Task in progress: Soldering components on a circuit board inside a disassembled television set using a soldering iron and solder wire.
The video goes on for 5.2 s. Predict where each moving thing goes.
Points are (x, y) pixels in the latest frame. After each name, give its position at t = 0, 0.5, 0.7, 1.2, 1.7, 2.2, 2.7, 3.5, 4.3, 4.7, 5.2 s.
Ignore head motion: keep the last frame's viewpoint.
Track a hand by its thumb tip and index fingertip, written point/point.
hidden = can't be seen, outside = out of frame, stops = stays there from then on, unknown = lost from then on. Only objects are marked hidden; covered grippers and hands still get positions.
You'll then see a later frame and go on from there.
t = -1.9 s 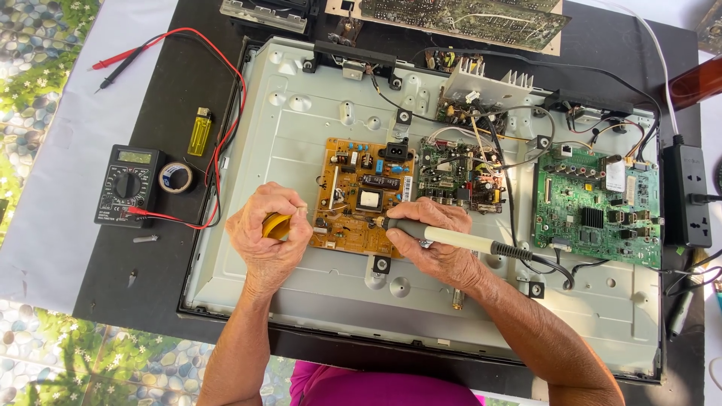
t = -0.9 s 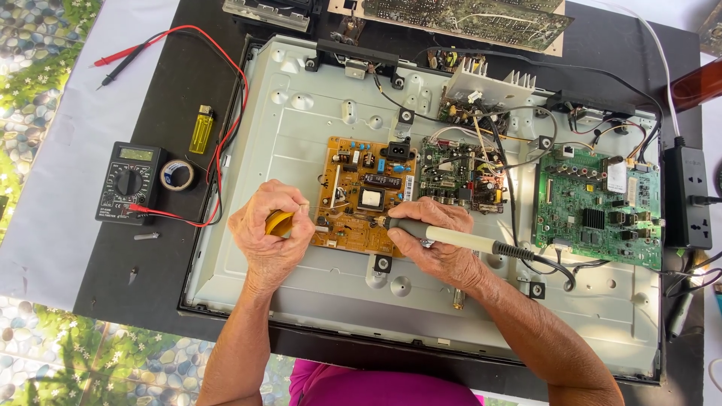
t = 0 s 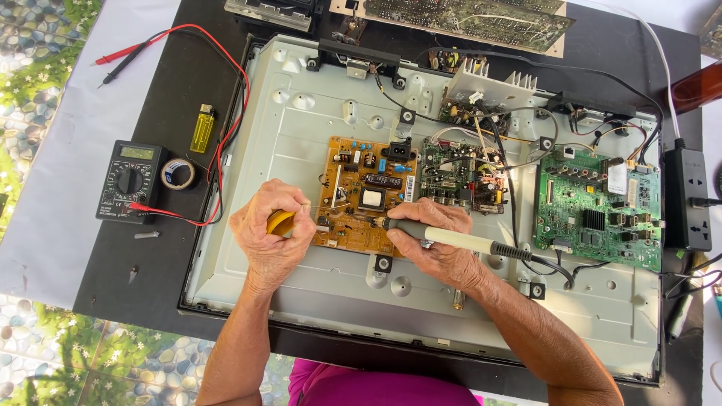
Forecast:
soldering iron with cream handle: (442, 236) (445, 236) (445, 236) (447, 236) (447, 238) (450, 239) (444, 251) (436, 261) (431, 274) (427, 273) (443, 257)
yellow solder wire spool: (280, 222) (280, 223) (281, 224) (279, 242) (277, 262) (282, 272) (286, 282) (276, 274) stops
left hand: (303, 202)/(298, 215) (302, 201)/(296, 215) (304, 204)/(297, 218) (298, 217)/(296, 233) (293, 236)/(295, 247) (287, 262)/(312, 259) (285, 261)/(302, 254) (282, 255)/(291, 248) (277, 258)/(288, 246) stops
right hand: (389, 231)/(394, 212) (391, 228)/(394, 213) (391, 229)/(393, 213) (395, 228)/(397, 211) (393, 231)/(395, 214) (398, 233)/(399, 219) (389, 250)/(389, 230) (384, 259)/(385, 237) (390, 265)/(394, 242) (388, 259)/(378, 248) (405, 244)/(392, 230)

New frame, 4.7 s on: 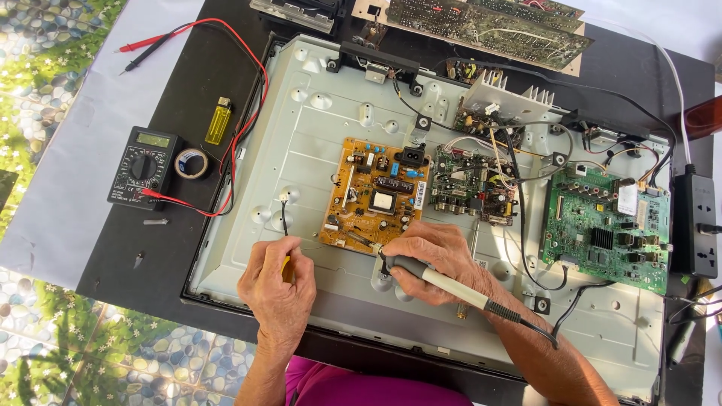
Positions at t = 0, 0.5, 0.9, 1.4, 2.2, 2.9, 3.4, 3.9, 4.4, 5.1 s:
soldering iron with cream handle: (435, 279) (452, 263) (438, 276) (436, 278) (435, 276) (436, 275) (437, 261) (462, 247) (460, 249) (452, 249)
left hand: (285, 256)/(298, 243) (284, 257)/(299, 245) (283, 254)/(297, 243) (291, 252)/(302, 246) (288, 258)/(314, 256) (297, 268)/(328, 239) (303, 268)/(331, 239) (294, 259)/(316, 250) (301, 253)/(313, 258) (289, 256)/(313, 253)
right hand: (396, 262)/(388, 251) (415, 248)/(402, 234) (396, 253)/(394, 242) (397, 250)/(394, 244) (397, 246)/(395, 243) (397, 246)/(395, 243) (389, 254)/(390, 230) (410, 242)/(413, 221) (410, 242)/(412, 221) (404, 242)/(406, 223)

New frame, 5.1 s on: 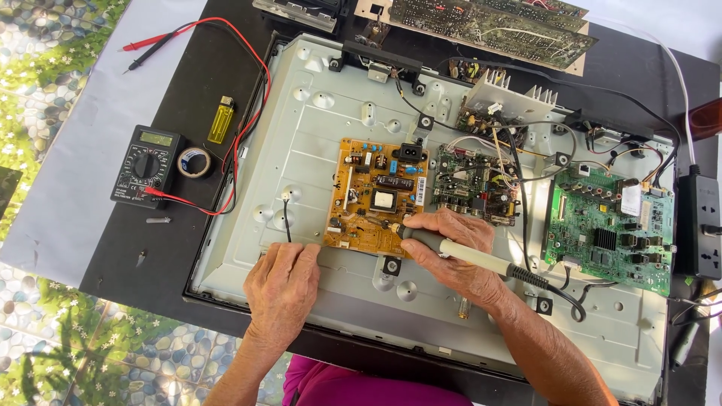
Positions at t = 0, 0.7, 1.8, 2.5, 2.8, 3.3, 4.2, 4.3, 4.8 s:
soldering iron with cream handle: (453, 248) (450, 252) (449, 251) (501, 274) (503, 282) (492, 281) (454, 308) (444, 314) (436, 318)
yellow solder wire spool: hidden hidden (282, 273) (271, 265) (317, 266) (343, 274) (323, 266) (322, 263) (344, 249)
left hand: (289, 255)/(314, 251) (297, 246)/(321, 246) (304, 274)/(295, 254) (281, 264)/(282, 247) (323, 269)/(329, 249) (352, 279)/(354, 257) (322, 260)/(313, 251) (317, 250)/(308, 248) (332, 237)/(324, 235)
right hand: (405, 241)/(407, 222) (401, 241)/(405, 225) (401, 241)/(404, 224) (468, 272)/(446, 245) (458, 240)/(454, 239) (446, 254)/(455, 211) (406, 266)/(405, 262) (401, 271)/(395, 271) (396, 278)/(391, 277)

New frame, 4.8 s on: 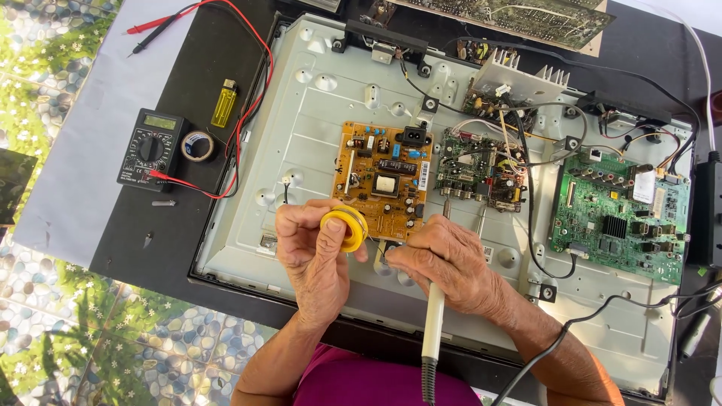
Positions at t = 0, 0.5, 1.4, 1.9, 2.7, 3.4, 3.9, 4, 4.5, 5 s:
soldering iron with cream handle: (435, 299) (437, 298) (443, 292) (451, 292) (473, 276) (467, 280) (477, 284) (470, 283) (448, 281) (502, 252)
yellow solder wire spool: (344, 229) (348, 242) (365, 247) (378, 255) (395, 253) (403, 256) (396, 260) (393, 256) (376, 256) (334, 252)
left hand: (332, 217)/(325, 216) (351, 232)/(342, 222) (366, 237)/(346, 240) (376, 250)/(358, 255) (388, 269)/(380, 246) (403, 263)/(396, 249) (388, 256)/(392, 239) (385, 255)/(387, 236) (364, 258)/(369, 233) (323, 254)/(329, 232)
right hand: (396, 259)/(391, 258) (397, 254)/(391, 254) (394, 254)/(390, 256) (392, 268)/(398, 257) (418, 263)/(420, 235) (408, 262)/(415, 244) (410, 246)/(411, 239) (407, 246)/(413, 237) (403, 246)/(411, 243) (487, 264)/(451, 213)

